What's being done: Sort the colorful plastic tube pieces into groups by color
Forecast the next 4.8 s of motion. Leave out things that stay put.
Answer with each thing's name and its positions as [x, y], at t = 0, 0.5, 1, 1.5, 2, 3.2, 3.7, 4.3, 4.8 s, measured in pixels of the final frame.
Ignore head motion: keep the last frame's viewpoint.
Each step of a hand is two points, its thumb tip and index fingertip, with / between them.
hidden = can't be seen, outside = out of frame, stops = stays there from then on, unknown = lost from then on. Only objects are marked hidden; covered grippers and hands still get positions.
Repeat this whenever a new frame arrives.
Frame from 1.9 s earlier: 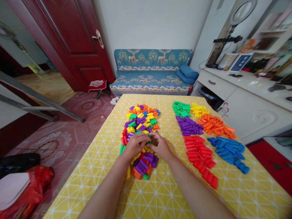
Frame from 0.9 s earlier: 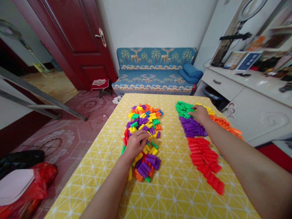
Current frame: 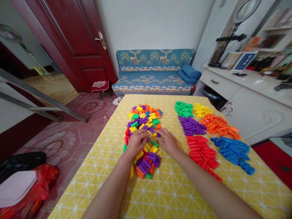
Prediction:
purple tube piece: [158, 135] [154, 129] [170, 121] [191, 117] [196, 123] [182, 123] [182, 125] [180, 125] [206, 123]
right hand: [159, 140]/[155, 132] [151, 130]/[152, 126] [168, 123]/[167, 121] [192, 116]/[189, 115] [195, 124]/[193, 122] [182, 126]/[181, 121] [190, 121]/[189, 118] [182, 126]/[177, 126] [204, 123]/[206, 121]

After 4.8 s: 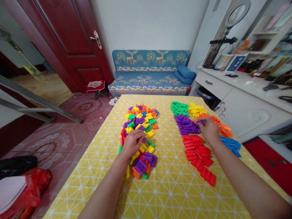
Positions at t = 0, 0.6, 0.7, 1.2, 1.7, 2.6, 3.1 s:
left hand: [144, 136]/[147, 136] [141, 131]/[142, 128] [127, 125]/[132, 122] [115, 126]/[118, 123] [140, 126]/[139, 120] stops
right hand: [199, 122]/[200, 120] [167, 142]/[167, 136] [154, 161]/[156, 140] [151, 139]/[153, 129] [149, 139]/[150, 130] [157, 143]/[156, 137] [156, 145]/[155, 141]

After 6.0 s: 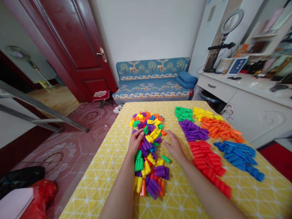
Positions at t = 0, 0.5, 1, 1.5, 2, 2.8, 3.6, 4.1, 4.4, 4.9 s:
orange tube piece: [163, 133] [165, 139] [163, 141] [163, 141] [165, 141] [202, 122] hidden hidden hidden hidden
yellow tube piece: hidden hidden hidden hidden hidden [155, 133] [155, 134] [163, 142] [170, 141] [171, 140]
yellow triple tube piece: hidden hidden hidden hidden hidden hidden [152, 137] [157, 143] [162, 142] [162, 142]
left hand: [144, 132]/[144, 129] [144, 132]/[145, 129] [144, 131]/[144, 129] [144, 132]/[144, 129] [144, 131]/[144, 129] [144, 132]/[144, 129] [147, 135]/[146, 128] [149, 138]/[147, 128] [150, 137]/[146, 128] [144, 132]/[144, 130]
right hand: [164, 141]/[164, 132] [163, 140]/[162, 138] [167, 138]/[165, 137] [166, 138]/[164, 139] [166, 143]/[163, 137] [197, 123]/[200, 121] [157, 139]/[157, 129] [160, 145]/[158, 141] [166, 141]/[167, 139] [170, 138]/[169, 137]

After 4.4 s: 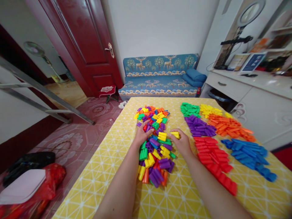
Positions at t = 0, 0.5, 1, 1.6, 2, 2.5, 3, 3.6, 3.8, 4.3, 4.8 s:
yellow tube piece: [175, 134] [176, 133] [175, 135] [174, 134] [175, 136] [175, 135] [173, 137] [215, 108] [216, 108] [208, 106] hidden
left hand: [154, 129]/[151, 120] [149, 125]/[149, 123] stops
right hand: [171, 134]/[171, 132] [175, 132]/[174, 130] [173, 133]/[173, 131] [173, 133]/[171, 132] [173, 133]/[171, 133] [173, 133]/[172, 132] [175, 140]/[170, 133] [212, 110]/[216, 108] [214, 110]/[217, 109] [204, 106]/[206, 103] [168, 137]/[167, 131]

